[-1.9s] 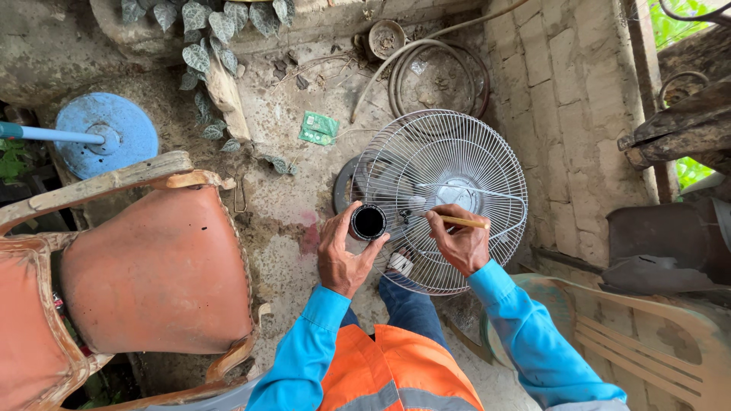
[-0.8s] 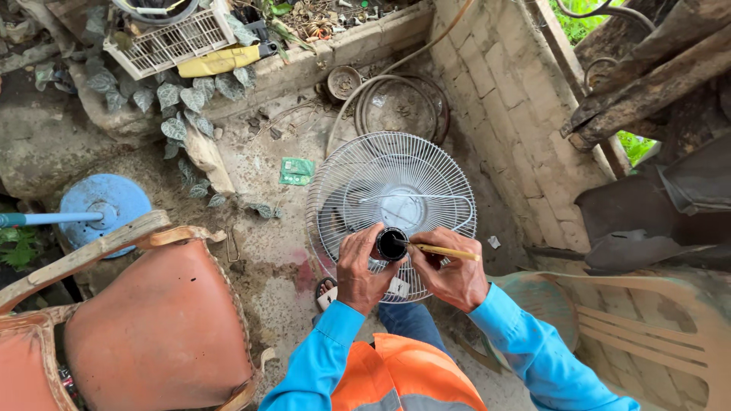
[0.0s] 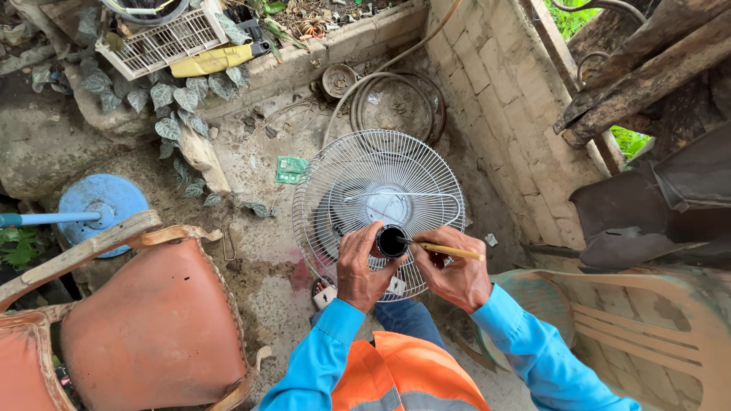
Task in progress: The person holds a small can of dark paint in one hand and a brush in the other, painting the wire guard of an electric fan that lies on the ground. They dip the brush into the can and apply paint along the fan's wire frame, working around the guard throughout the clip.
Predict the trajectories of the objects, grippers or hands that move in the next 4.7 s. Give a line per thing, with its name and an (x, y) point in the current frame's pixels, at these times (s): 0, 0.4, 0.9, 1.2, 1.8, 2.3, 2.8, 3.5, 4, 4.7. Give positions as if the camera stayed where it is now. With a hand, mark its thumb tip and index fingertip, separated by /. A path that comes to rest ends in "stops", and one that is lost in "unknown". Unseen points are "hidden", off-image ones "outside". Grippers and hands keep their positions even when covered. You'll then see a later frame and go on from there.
small can of black paint: (391, 242) (361, 241) (340, 265) (345, 270) (357, 271) (359, 276) (357, 279) (354, 284) stops
thin wooden-handled paintbrush: (440, 248) (453, 266) (414, 321) (400, 320) (409, 320) (406, 323) (414, 326) (392, 334) (380, 340) (391, 337)
left hand: (403, 257)/(379, 221) (377, 256)/(352, 222) (359, 274)/(331, 244) (363, 284)/(339, 250) (372, 289)/(354, 251) (374, 293)/(356, 254) (372, 298)/(356, 258) (367, 303)/(354, 263) stops
right hand: (414, 247)/(415, 238) (436, 263)/(432, 252) (396, 307)/(397, 299) (386, 312)/(388, 302) (396, 309)/(400, 300) (394, 310)/(396, 301) (400, 313)/(403, 303) (381, 321)/(386, 312) (372, 325)/(373, 316) (381, 326)/(382, 316)

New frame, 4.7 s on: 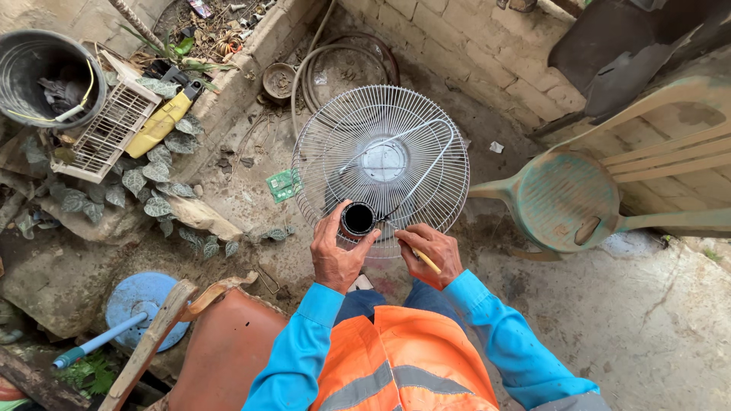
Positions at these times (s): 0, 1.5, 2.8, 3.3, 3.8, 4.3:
small can of black paint: (356, 220) (369, 216) (379, 212) (374, 211) (370, 211) (364, 213)
thin wooden-handled paintbrush: (415, 249) (430, 228) (443, 212) (457, 199) (458, 198) (423, 224)
left hand: (377, 233)/(348, 200) (391, 226)/(360, 197) (401, 220)/(366, 194) (396, 218)/(361, 194) (391, 217)/(356, 194) (387, 219)/(350, 197)
right hand: (402, 245)/(397, 234) (417, 223)/(416, 215) (428, 212)/(425, 204) (441, 196)/(439, 188) (439, 197)/(436, 190) (411, 224)/(408, 215)

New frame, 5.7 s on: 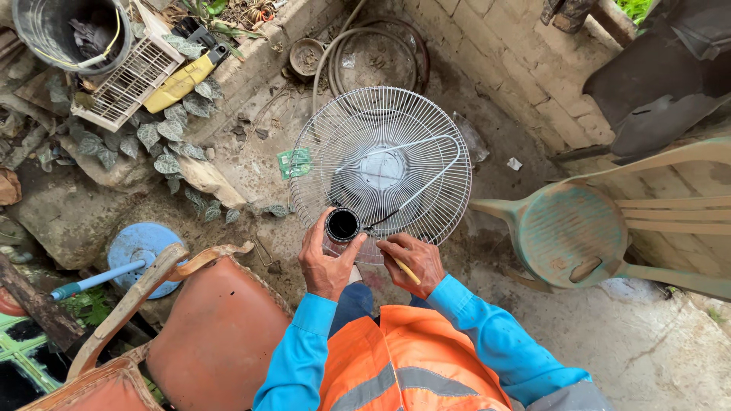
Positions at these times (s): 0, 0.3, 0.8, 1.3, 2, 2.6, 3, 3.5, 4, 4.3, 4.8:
small can of black paint: (340, 227) (341, 227) (337, 226) (332, 229) (338, 228) (350, 224) (348, 222) (357, 219) stops
thin wooden-handled paintbrush: (396, 260) (396, 263) (398, 264) (382, 188) (401, 190) (427, 182) (444, 204) (444, 228) (421, 258) (416, 253) (406, 257)
left hand: (362, 236)/(330, 208) (362, 234)/(331, 207) (357, 235)/(326, 207) (352, 236)/(321, 209) (358, 235)/(326, 209) (369, 233)/(339, 204) (370, 231)/(337, 202) (376, 230)/(346, 199) stops
right hand: (383, 256)/(378, 244) (385, 257)/(379, 246) (382, 255)/(379, 244) (360, 196)/(369, 201) (384, 197)/(390, 199) (410, 188)/(414, 189) (423, 204)/(424, 199) (425, 223)/(425, 214) (402, 253)/(401, 244) (397, 249)/(396, 239) (389, 254)/(390, 245)

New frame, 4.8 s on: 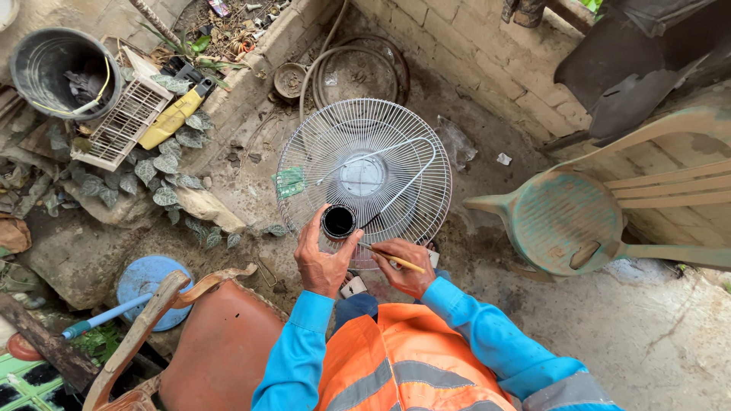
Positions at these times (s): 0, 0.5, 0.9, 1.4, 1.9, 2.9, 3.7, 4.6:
small can of black paint: (337, 224) (342, 222) (341, 219) (348, 216) (381, 220) (391, 222) (341, 217) (355, 210)
thin wooden-handled paintbrush: (392, 258) (418, 230) (422, 221) (432, 205) (431, 210) (435, 207) (434, 218) (429, 211)
left hand: (359, 232)/(325, 204) (363, 231)/(330, 202) (362, 229)/(330, 201) (368, 227)/(337, 198) (399, 234)/(370, 202) (408, 236)/(379, 202) (361, 226)/(328, 200) (376, 218)/(341, 192)
right hand: (374, 257)/(374, 248) (402, 227)/(403, 219) (406, 221)/(405, 214) (414, 205)/(413, 200) (405, 220)/(404, 212) (413, 217)/(412, 207) (419, 217)/(415, 212) (408, 207)/(405, 202)

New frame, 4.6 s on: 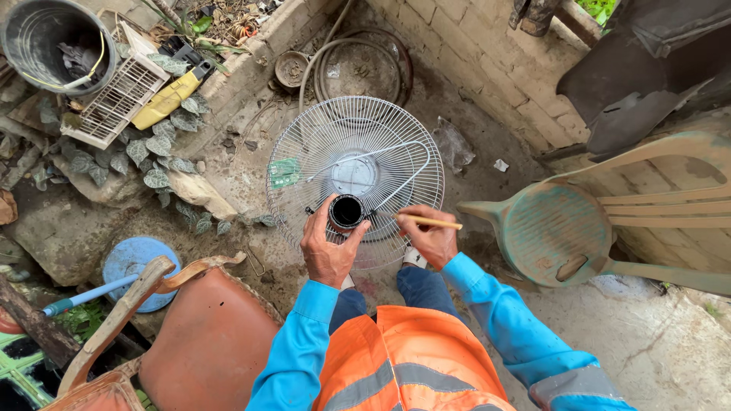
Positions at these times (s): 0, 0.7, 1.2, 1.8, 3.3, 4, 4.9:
small can of black paint: (346, 213) (346, 212) (342, 219) (352, 220) (351, 228) (328, 230) (345, 232)
thin wooden-handled paintbrush: (421, 219) (440, 193) (439, 193) (430, 201) (429, 198) (417, 188) (446, 156)
left hand: (367, 224)/(334, 195) (367, 221)/(332, 196) (364, 231)/(329, 202) (375, 230)/(338, 206) (374, 233)/(336, 214) (350, 233)/(313, 216) (367, 235)/(329, 216)
right hand: (400, 214)/(398, 209) (424, 191)/(421, 186) (420, 192)/(418, 189) (416, 201)/(412, 196) (413, 201)/(410, 197) (393, 193)/(392, 195) (426, 158)/(428, 161)

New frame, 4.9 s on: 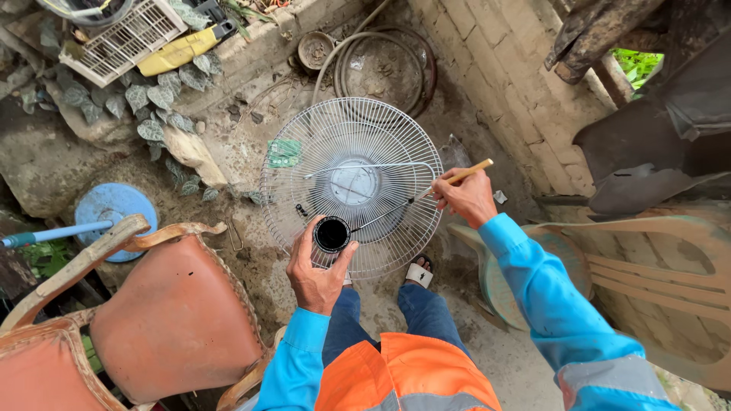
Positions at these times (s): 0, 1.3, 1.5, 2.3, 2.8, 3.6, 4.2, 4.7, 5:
small can of black paint: (331, 235) (357, 240) (361, 240) (363, 242) (392, 248) (419, 259) (408, 261) (370, 264) (371, 265)
thin wooden-handled paintbrush: (451, 180) (463, 208) (446, 214) (447, 216) (494, 245) (466, 256) (488, 259) (460, 233) (454, 224)
left hand: (353, 243)/(319, 216) (380, 250)/(347, 220) (383, 250)/(350, 219) (384, 253)/(351, 223) (411, 260)/(382, 227) (435, 273)/(409, 237) (424, 274)/(397, 240) (391, 274)/(359, 246) (393, 276)/(360, 246)
right hand: (431, 178)/(431, 182) (442, 201)/(438, 194) (427, 208)/(423, 201) (430, 212)/(426, 206) (462, 250)/(459, 242) (442, 265)/(440, 253) (461, 261)/(458, 253) (445, 229)/(442, 222) (442, 221)/(439, 216)

